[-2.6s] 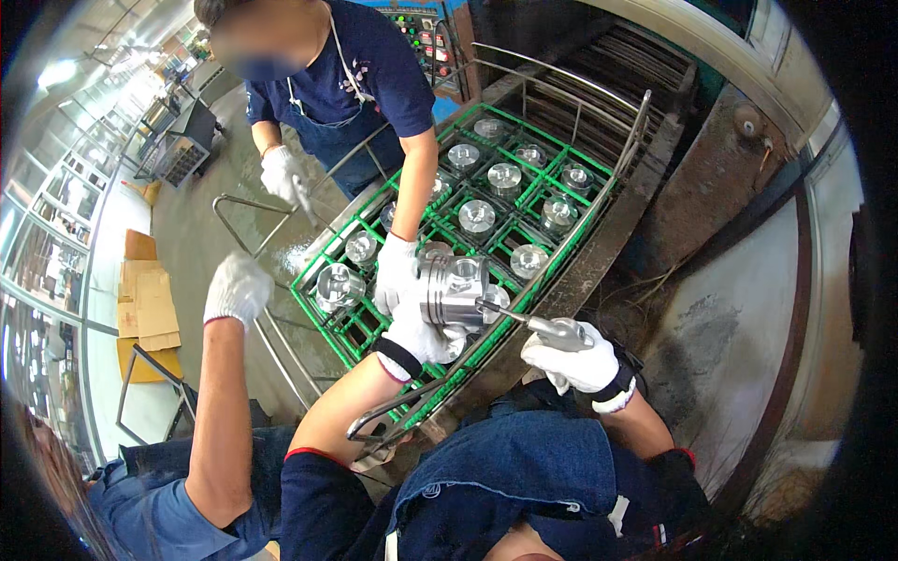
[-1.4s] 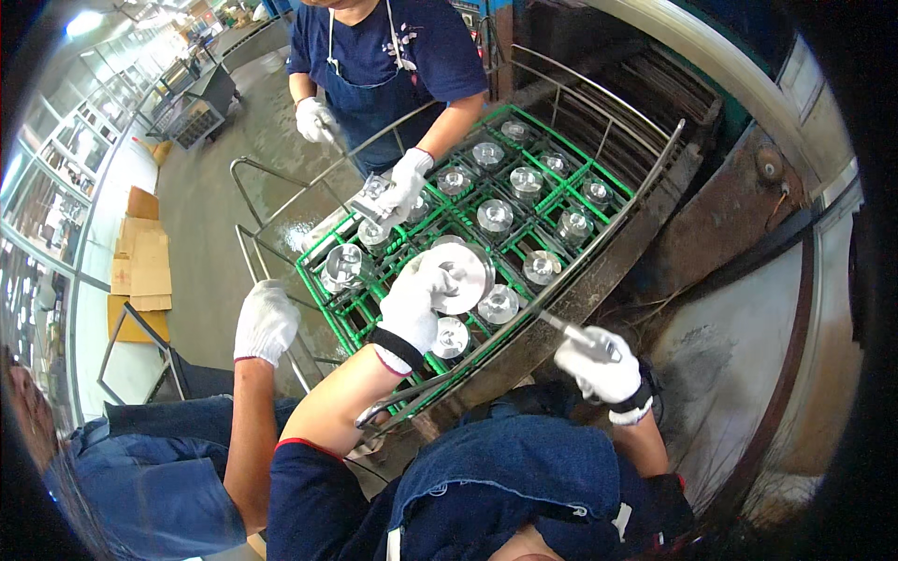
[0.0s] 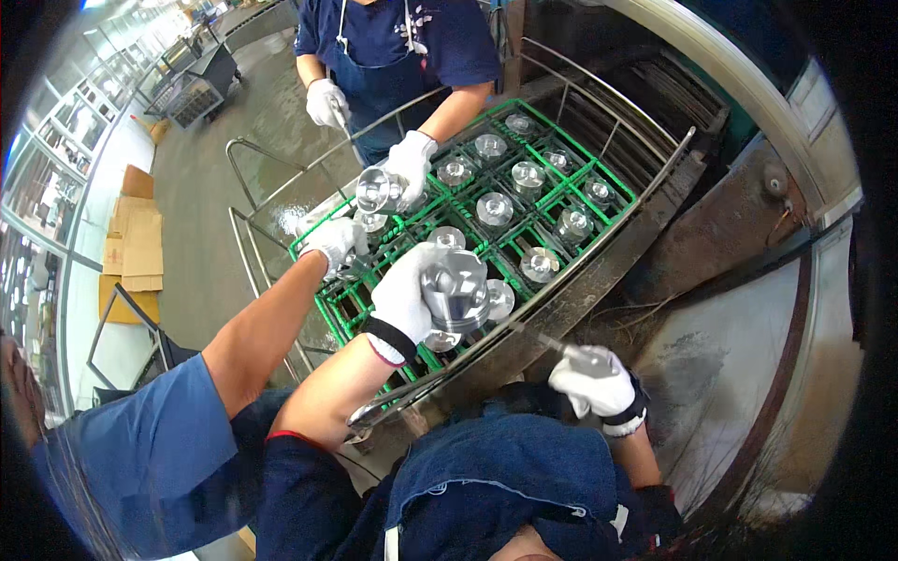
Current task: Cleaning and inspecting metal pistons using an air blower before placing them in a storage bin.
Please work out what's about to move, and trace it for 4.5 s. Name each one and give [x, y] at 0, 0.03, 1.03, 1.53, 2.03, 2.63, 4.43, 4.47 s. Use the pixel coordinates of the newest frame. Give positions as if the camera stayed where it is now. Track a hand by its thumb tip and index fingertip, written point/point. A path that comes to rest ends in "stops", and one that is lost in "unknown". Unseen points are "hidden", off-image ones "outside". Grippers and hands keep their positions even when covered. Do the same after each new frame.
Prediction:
metal air blow gun: [578, 356] [584, 347] [584, 325] [548, 328] [553, 355] [537, 353] [590, 353] [596, 342]
silver metal piston: [456, 290] [455, 289] [455, 282] [427, 284] [406, 289] [383, 295] stops
silver metal piston: [441, 338] [441, 338] [441, 338] [441, 338] [441, 338] [444, 329] [460, 284] [460, 287]
left hand: [429, 250]/[440, 247] [429, 253]/[441, 250] [441, 276]/[447, 239] [423, 281]/[428, 265] [395, 282]/[381, 264] [448, 326]/[439, 316] [435, 295]/[425, 243] [434, 299]/[425, 240]
right hand: [560, 384]/[560, 380] [561, 378]/[561, 374] [561, 361]/[565, 362] [529, 358]/[533, 353] [545, 376]/[546, 368] [526, 382]/[524, 377] [570, 375]/[568, 366] [573, 370]/[572, 361]

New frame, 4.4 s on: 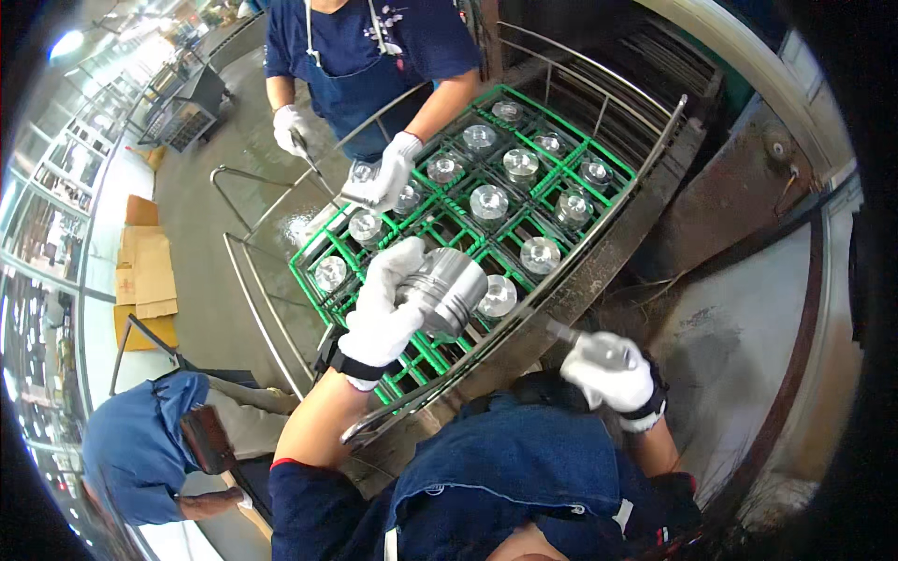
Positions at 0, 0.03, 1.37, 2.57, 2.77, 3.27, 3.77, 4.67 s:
metal air blow gun: [592, 346] [598, 335] [541, 328] [571, 387] [576, 384] [568, 385] [569, 358] [463, 316]
silver metal piston: [446, 290] [447, 294] [451, 303] [457, 299] [461, 300] [453, 287] [440, 300] [401, 310]
left hand: [424, 302]/[411, 249] [424, 307]/[410, 247] [452, 288]/[471, 285] [438, 294]/[447, 275] [445, 297]/[440, 273] [437, 288]/[424, 253] [405, 259]/[424, 262] [388, 299]/[387, 301]
right hand: [572, 371]/[571, 362] [575, 366]/[574, 355] [524, 351]/[521, 335] [563, 397]/[565, 388] [561, 392]/[570, 382] [555, 398]/[558, 386] [552, 381]/[553, 372] [469, 334]/[485, 320]

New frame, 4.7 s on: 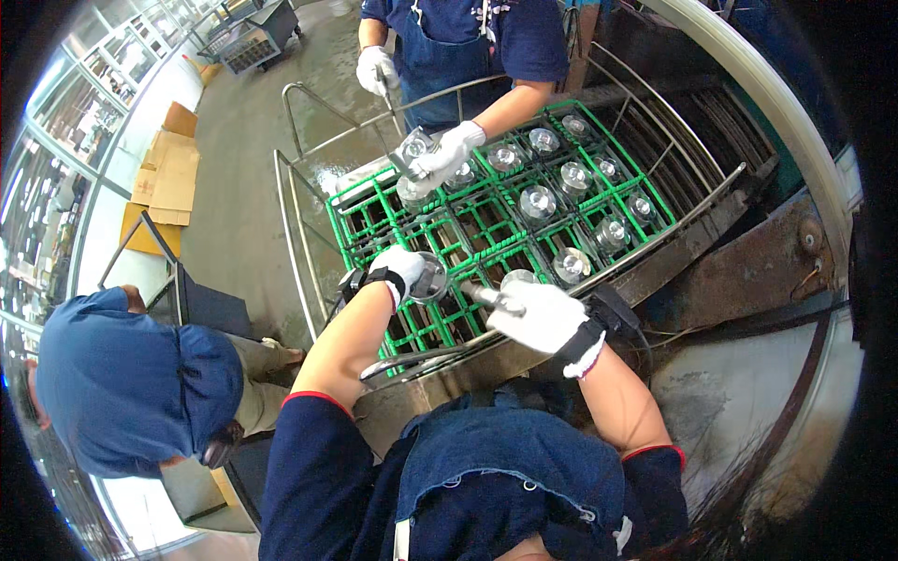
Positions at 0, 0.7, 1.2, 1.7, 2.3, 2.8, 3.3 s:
metal air blow gun: [494, 299] [579, 296] [649, 299] [634, 325] [642, 270] [673, 277] [679, 294]
silver metal piston: [518, 282] [518, 282] [518, 282] [505, 290] [538, 198] [582, 192] [608, 215]
left hand: [417, 264]/[413, 267] [329, 311]/[313, 264] [528, 269]/[512, 265] [495, 298]/[497, 292] [516, 195]/[505, 184] [552, 205]/[524, 159] [579, 217]/[553, 167]
right hand: [495, 317]/[513, 308] [578, 307]/[590, 296] [648, 319]/[647, 318] [627, 335]/[622, 332] [637, 294]/[633, 288] [662, 295]/[659, 294] [669, 305]/[663, 300]

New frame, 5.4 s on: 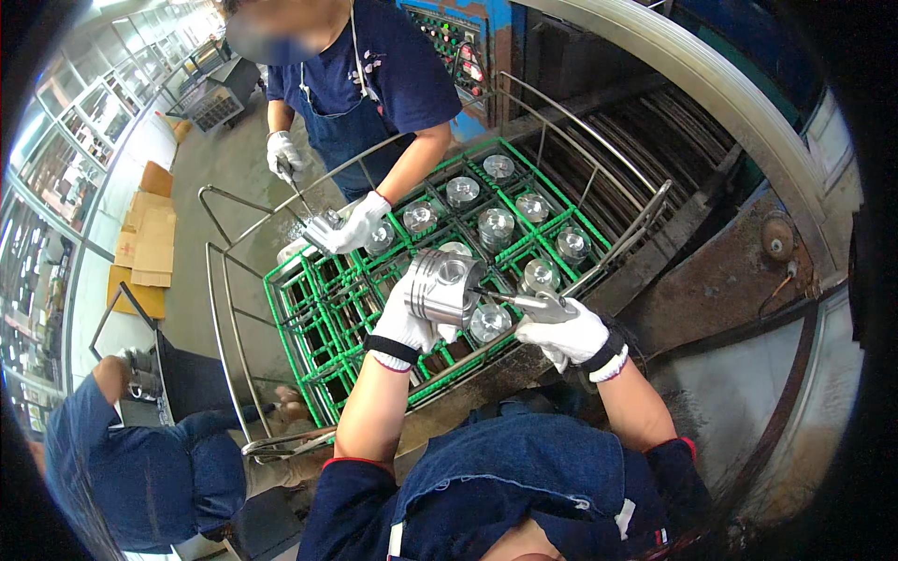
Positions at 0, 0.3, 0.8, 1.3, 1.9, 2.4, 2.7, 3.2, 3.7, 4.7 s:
metal air blow gun: [536, 303] [573, 296] [569, 318] [577, 320] [570, 348] [549, 354] [531, 357] [493, 359] [580, 357] [585, 348]
silver metal piston: [445, 286] [431, 269] [431, 259] [444, 274] [443, 279] [445, 282] [440, 292] [388, 323] hidden hidden
silver metal piston: [490, 323] [490, 323] [490, 323] [490, 323] [490, 323] [490, 323] [490, 323] [490, 323] [490, 323] [471, 275]
left hand: [459, 284]/[469, 270] [418, 254]/[446, 248] [418, 272]/[424, 253] [426, 271]/[420, 251] [401, 255]/[413, 249] [412, 257]/[419, 252] [426, 286]/[410, 262] [378, 307]/[374, 309] [476, 298]/[460, 294] [458, 284]/[452, 253]
right hand: [523, 331]/[512, 305] [556, 326]/[554, 327] [549, 354]/[552, 349] [554, 360]/[554, 354] [554, 364]/[556, 358] [535, 372]/[538, 367] [524, 373]/[525, 369] [494, 380]/[506, 370] [570, 380]/[569, 381] [574, 370]/[576, 366]

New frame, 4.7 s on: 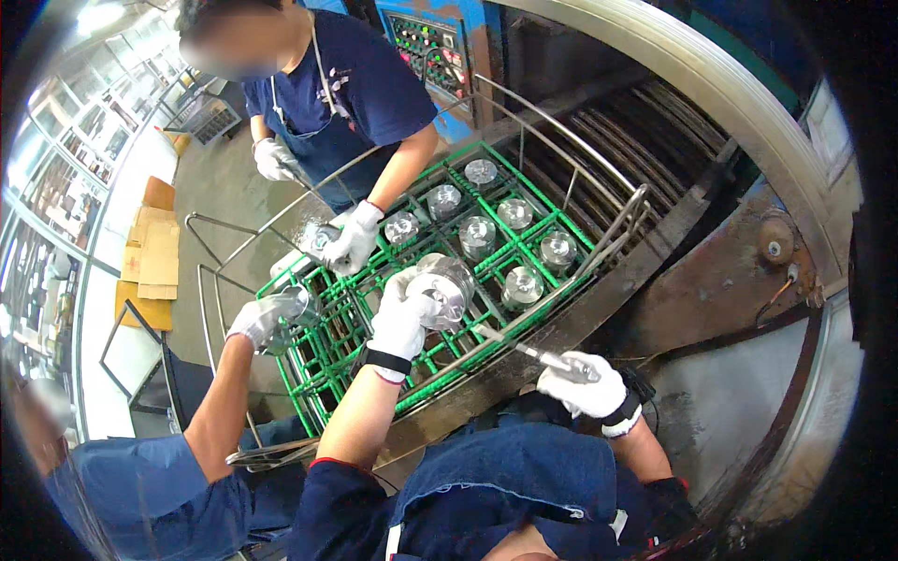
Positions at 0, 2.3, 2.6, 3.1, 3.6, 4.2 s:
metal air blow gun: [558, 363] [552, 325] [545, 347] stops
silver metal piston: [441, 290] [424, 278] [426, 275] [420, 270] [431, 286] [434, 290]
left hand: [428, 300]/[423, 268] [414, 271]/[435, 263] [414, 274]/[437, 266] [402, 288]/[402, 268] [413, 291]/[421, 268] [424, 285]/[410, 262]
right hand: [545, 387]/[549, 381] [536, 348]/[540, 346] [524, 368]/[530, 366] [523, 376]/[534, 370] [524, 370]/[532, 362] [525, 374]/[534, 370]

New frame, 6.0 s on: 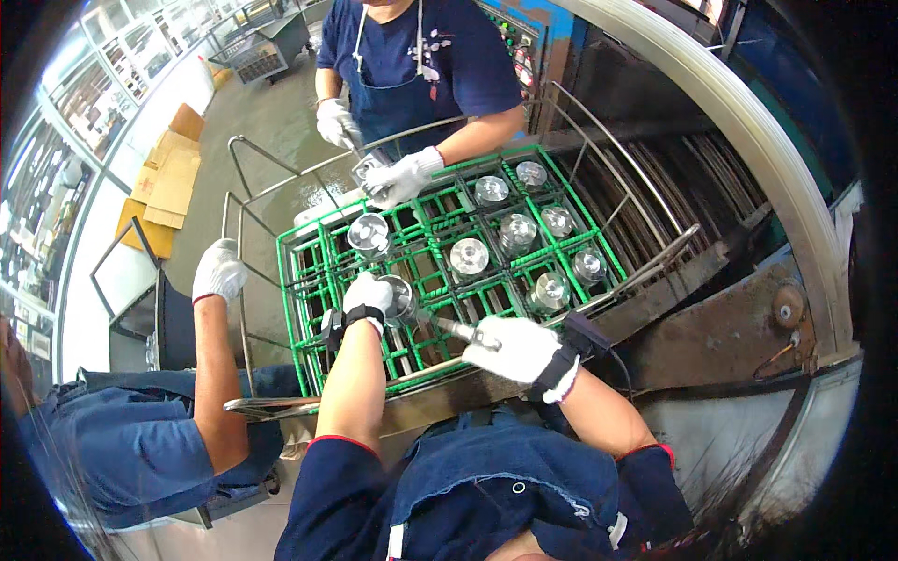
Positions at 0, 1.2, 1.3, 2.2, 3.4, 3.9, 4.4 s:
metal air blow gun: [469, 334] [610, 381] [607, 374] [582, 331] [607, 360] [590, 366] [561, 312]
silver metal piston: [469, 257] [473, 267] [474, 255] [471, 266] [498, 273] [458, 255] [481, 267]
left hand: [385, 283]/[373, 282] [469, 258]/[459, 254] [479, 256]/[465, 249] [456, 247]/[452, 242] [480, 275]/[461, 219] [471, 262]/[471, 244] [482, 255]/[493, 252]
right hand: [467, 365]/[482, 352] [599, 395]/[603, 391] [595, 393]/[599, 393] [561, 349]/[566, 348] [588, 380]/[584, 377] [572, 380]/[569, 377] [544, 337]/[543, 338]

